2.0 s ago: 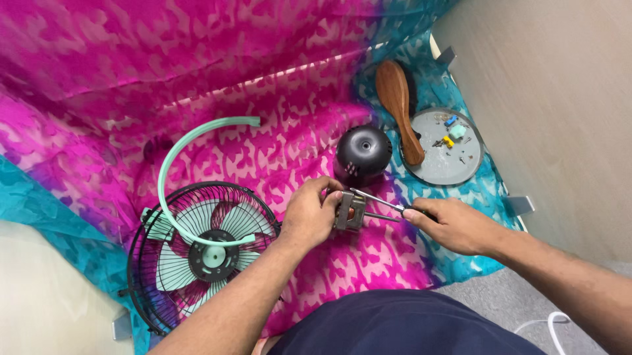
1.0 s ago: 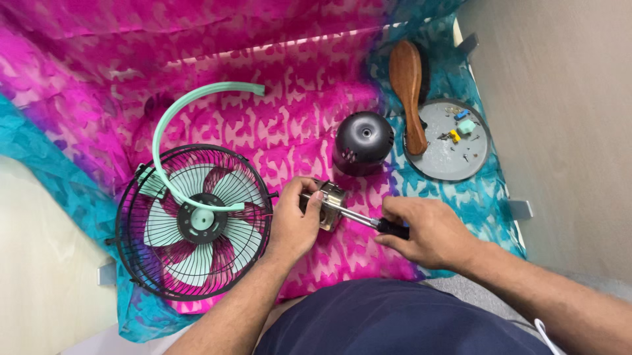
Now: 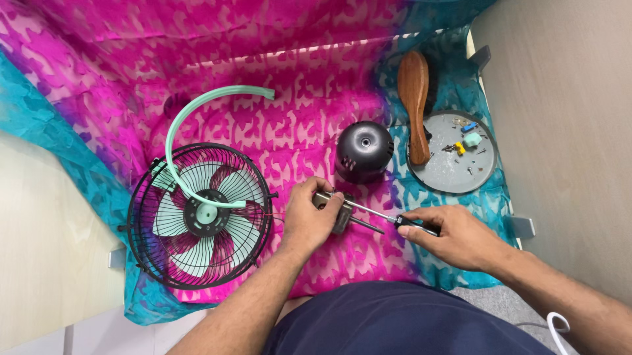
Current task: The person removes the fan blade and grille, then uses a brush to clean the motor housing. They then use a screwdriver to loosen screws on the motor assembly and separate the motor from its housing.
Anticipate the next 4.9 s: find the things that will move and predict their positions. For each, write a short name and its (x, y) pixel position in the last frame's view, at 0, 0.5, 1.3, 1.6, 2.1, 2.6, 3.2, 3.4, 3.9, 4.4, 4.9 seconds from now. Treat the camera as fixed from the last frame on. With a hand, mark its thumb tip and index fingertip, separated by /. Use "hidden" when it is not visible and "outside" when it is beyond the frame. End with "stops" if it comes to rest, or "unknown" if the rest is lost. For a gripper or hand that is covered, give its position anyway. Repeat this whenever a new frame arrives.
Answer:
metal fan motor with shaft: (338, 214) (332, 212) (331, 203) (330, 204) stops
black-handled screwdriver: (397, 221) (389, 221) (382, 225) (384, 214) (379, 207) (378, 212) (378, 211) stops
left hand: (341, 197)/(328, 193) (333, 204)/(320, 197) (332, 194)/(320, 187) (329, 193)/(319, 185) stops
right hand: (400, 232)/(404, 218) (397, 233)/(396, 218) (383, 235)/(384, 227) (385, 226)/(389, 209) (385, 210)/(396, 218) (375, 222)/(393, 217) (376, 219)/(391, 215) (380, 206)/(390, 218) (384, 208)/(392, 219) (385, 207)/(399, 223) (387, 204)/(402, 221)

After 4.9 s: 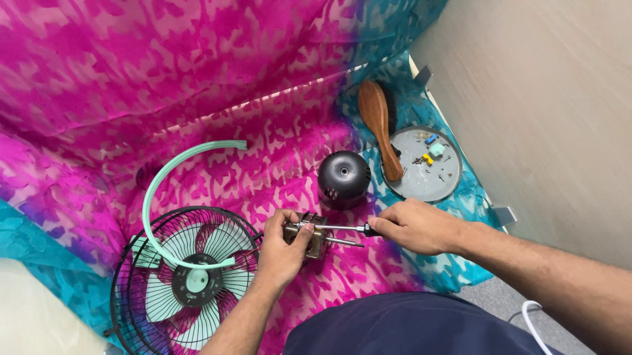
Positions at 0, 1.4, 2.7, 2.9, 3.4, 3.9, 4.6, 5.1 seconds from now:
right hand: (370, 224)/(389, 237) (367, 238)/(390, 235) (371, 221)/(388, 231) (371, 234)/(389, 231) stops

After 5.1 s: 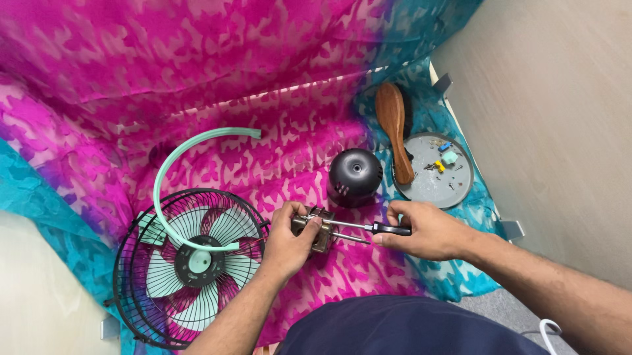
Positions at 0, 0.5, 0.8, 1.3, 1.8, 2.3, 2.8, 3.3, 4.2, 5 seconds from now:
left hand: (318, 220)/(306, 216) (319, 221)/(306, 216) (319, 220)/(306, 216) (318, 220)/(305, 216) (306, 219)/(307, 214) stops
right hand: (377, 235)/(402, 233) (381, 232)/(400, 236) (379, 234)/(403, 239) (378, 233)/(402, 239) (383, 228)/(411, 248) (382, 227)/(401, 239) (381, 234)/(407, 240) (378, 233)/(401, 243) (378, 237)/(401, 228) (376, 224)/(398, 242)

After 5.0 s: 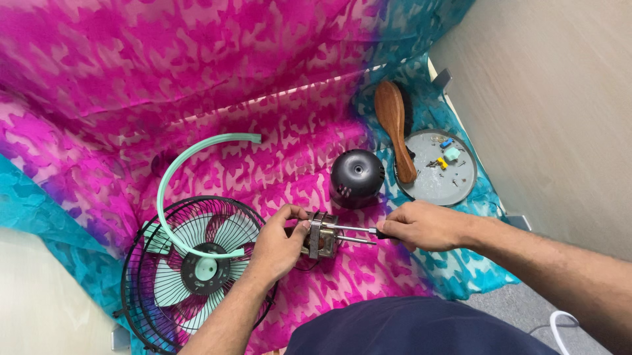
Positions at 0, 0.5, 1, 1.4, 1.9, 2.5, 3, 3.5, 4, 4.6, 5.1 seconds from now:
right hand: (376, 225)/(400, 242) (377, 224)/(404, 242) (379, 226)/(409, 234) (383, 224)/(413, 242) (385, 227)/(411, 239) (384, 233)/(409, 229) (383, 229)/(407, 234) (387, 225)/(407, 236) (381, 238)/(412, 225) (380, 226)/(411, 237) (380, 234)/(405, 237)

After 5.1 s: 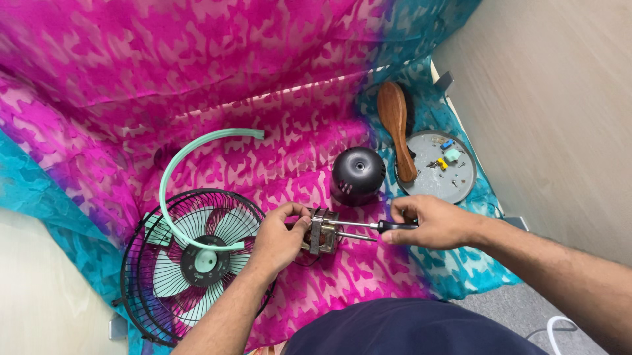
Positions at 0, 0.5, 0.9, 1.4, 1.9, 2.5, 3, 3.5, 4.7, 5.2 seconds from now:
black-handled screwdriver: (378, 226) (379, 225) (379, 227) (378, 228) (379, 228) (378, 228) (379, 227) (381, 227) (339, 200) (337, 199)
right hand: (381, 230)/(406, 234) (383, 236)/(408, 224) (384, 217)/(417, 242) (382, 219)/(401, 239) (383, 221)/(407, 239) (383, 221)/(414, 242) (384, 221)/(411, 242) (385, 222)/(414, 239) (343, 224)/(349, 225) (338, 221)/(342, 221)

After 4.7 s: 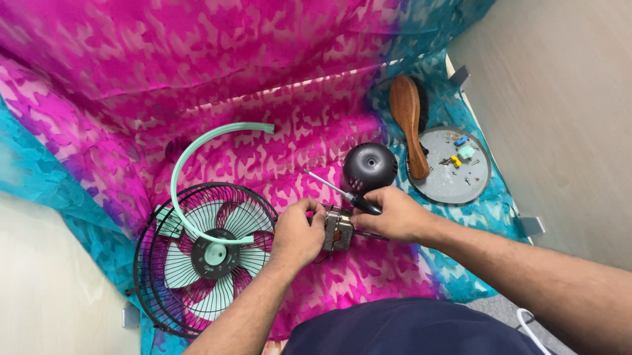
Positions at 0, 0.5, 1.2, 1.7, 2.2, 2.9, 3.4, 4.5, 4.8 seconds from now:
metal fan motor with shaft: (336, 230) (337, 233) (344, 230) (344, 230) (331, 237) (331, 237) (339, 233) (346, 165) (355, 217)
black-handled screwdriver: (350, 196) (346, 195) (356, 194) (360, 197) (373, 188) (392, 171) (343, 185) (420, 121) (403, 172)
black plastic motor housing: (369, 170) (369, 170) (369, 170) (369, 170) (364, 169) (372, 140) (346, 140) stops
left hand: (322, 212)/(320, 212) (325, 212)/(322, 213) (335, 208)/(333, 212) (334, 204)/(333, 207) (300, 195)/(300, 194) (325, 192)/(316, 172) (353, 259)/(333, 205) (354, 203)/(332, 144) (340, 209)/(344, 194)
right hand: (353, 221)/(358, 222) (347, 218)/(351, 218) (352, 218)/(355, 224) (360, 220)/(362, 227) (376, 215)/(377, 214) (386, 190)/(391, 191) (352, 203)/(354, 198) (387, 168)/(400, 150) (380, 221)/(395, 198)

